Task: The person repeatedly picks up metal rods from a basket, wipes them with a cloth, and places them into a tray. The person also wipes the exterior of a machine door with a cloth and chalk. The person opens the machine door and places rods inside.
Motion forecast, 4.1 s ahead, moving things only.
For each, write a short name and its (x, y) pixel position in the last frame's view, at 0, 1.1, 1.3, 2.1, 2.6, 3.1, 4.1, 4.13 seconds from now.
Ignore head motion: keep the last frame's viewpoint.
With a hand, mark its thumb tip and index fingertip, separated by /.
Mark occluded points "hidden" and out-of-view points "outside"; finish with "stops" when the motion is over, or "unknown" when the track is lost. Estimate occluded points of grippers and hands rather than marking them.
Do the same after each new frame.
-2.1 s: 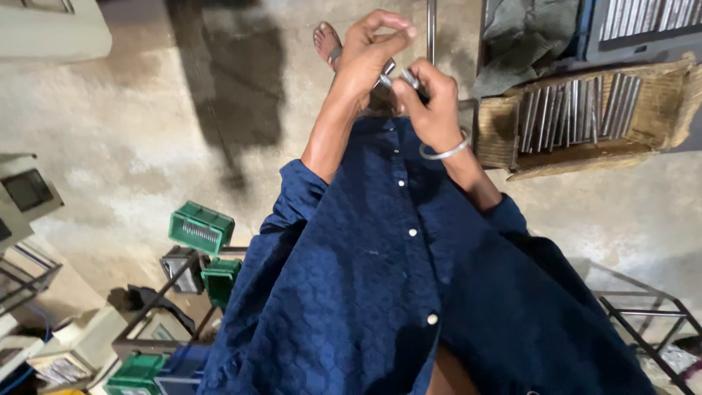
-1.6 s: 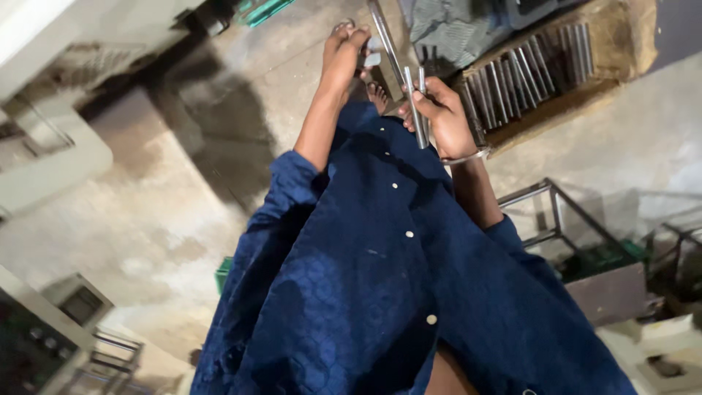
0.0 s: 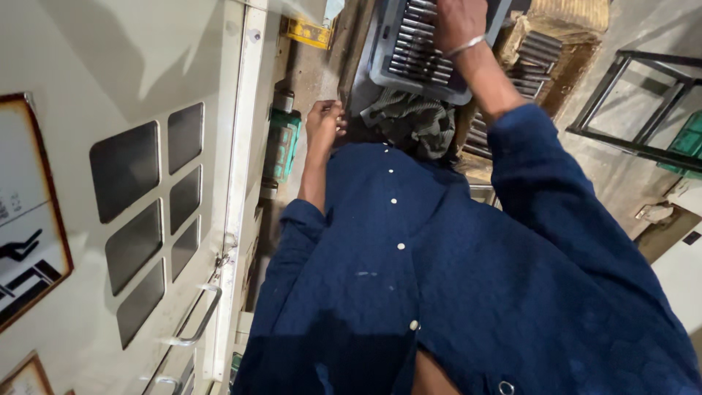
small flat notched metal gauge: (339, 120) (369, 105) stops
grey-green cloth: (411, 121) (418, 141) (429, 151) (370, 257) (353, 292) (392, 249) (414, 155) (414, 155)
left hand: (340, 98)/(339, 99) (395, 146)/(397, 129) (408, 146)/(420, 133) (361, 217)/(355, 199) (339, 271)/(331, 266) (390, 251)/(384, 231) (267, 299)/(258, 292) (254, 306)/(240, 302)
right hand: (434, 10)/(435, 1) (422, 166)/(461, 121) (413, 163)/(410, 139) (392, 285)/(367, 243) (387, 240)/(389, 237) (395, 222)/(381, 212) (263, 256)/(231, 253) (249, 261)/(216, 260)

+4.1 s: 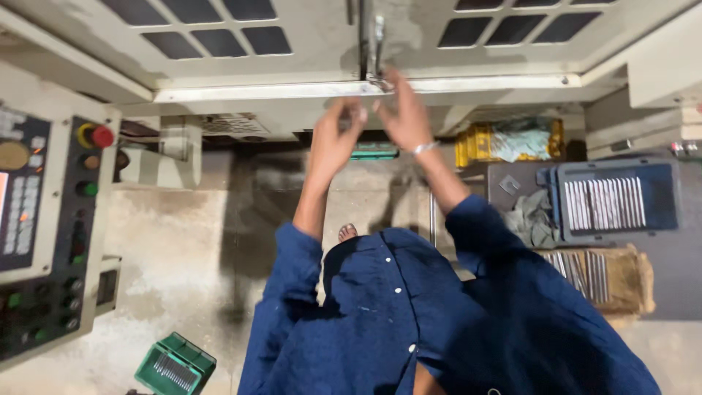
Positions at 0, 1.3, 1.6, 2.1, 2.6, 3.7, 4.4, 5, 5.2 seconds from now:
left hand: (366, 114)/(356, 102) outside outside stops
right hand: (379, 110)/(390, 75) (355, 24)/(365, 29) (358, 17)/(368, 28) (355, 26)/(367, 36) stops

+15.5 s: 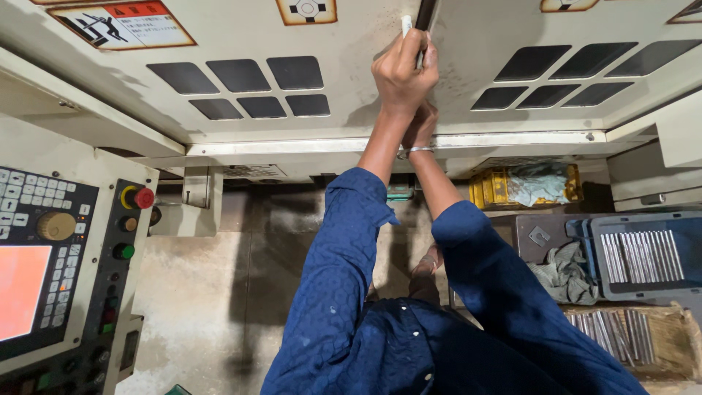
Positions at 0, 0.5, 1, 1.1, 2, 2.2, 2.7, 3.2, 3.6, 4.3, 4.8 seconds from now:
left hand: (427, 41)/(423, 44) (426, 44)/(423, 46) (428, 43)/(425, 45) (427, 44)/(424, 46) (428, 44)/(426, 43) (429, 42)/(426, 43) (430, 43)/(427, 45) (430, 46)/(424, 45) (432, 50)/(425, 43) (437, 62)/(430, 56) (439, 57)/(433, 54)
right hand: (397, 96)/(406, 102) (398, 97)/(405, 101) (398, 98)/(406, 99) (398, 98)/(406, 99) (398, 96)/(406, 94) (398, 94)/(405, 93) (399, 95)/(406, 92) (401, 93)/(406, 92) (401, 89)/(409, 93) (407, 95)/(411, 97) (412, 91)/(412, 96)

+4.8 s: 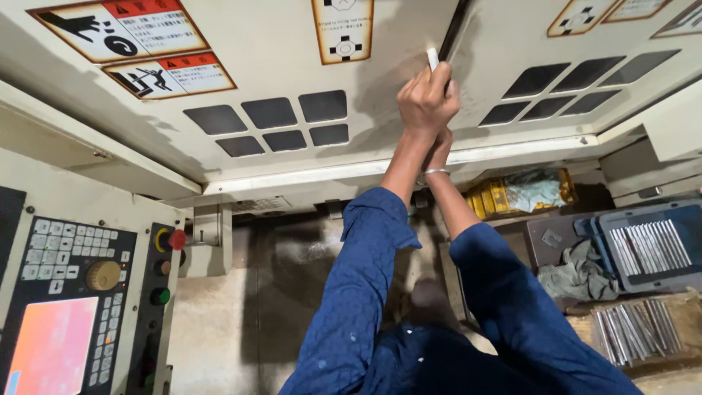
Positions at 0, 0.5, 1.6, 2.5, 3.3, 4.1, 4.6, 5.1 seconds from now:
left hand: (449, 82)/(444, 80) (447, 80)/(443, 81) (446, 81)/(443, 77) (430, 82)/(427, 76) (418, 86)/(398, 68) (591, 337)/(606, 326) (582, 326)/(601, 327) (570, 310)/(597, 297)
right hand: (420, 115)/(420, 119) (418, 117)/(419, 117) (414, 115)/(417, 116) (405, 123)/(415, 112) (515, 341)/(517, 343) (589, 324)/(613, 336) (576, 327)/(598, 333) (572, 342)/(596, 343)

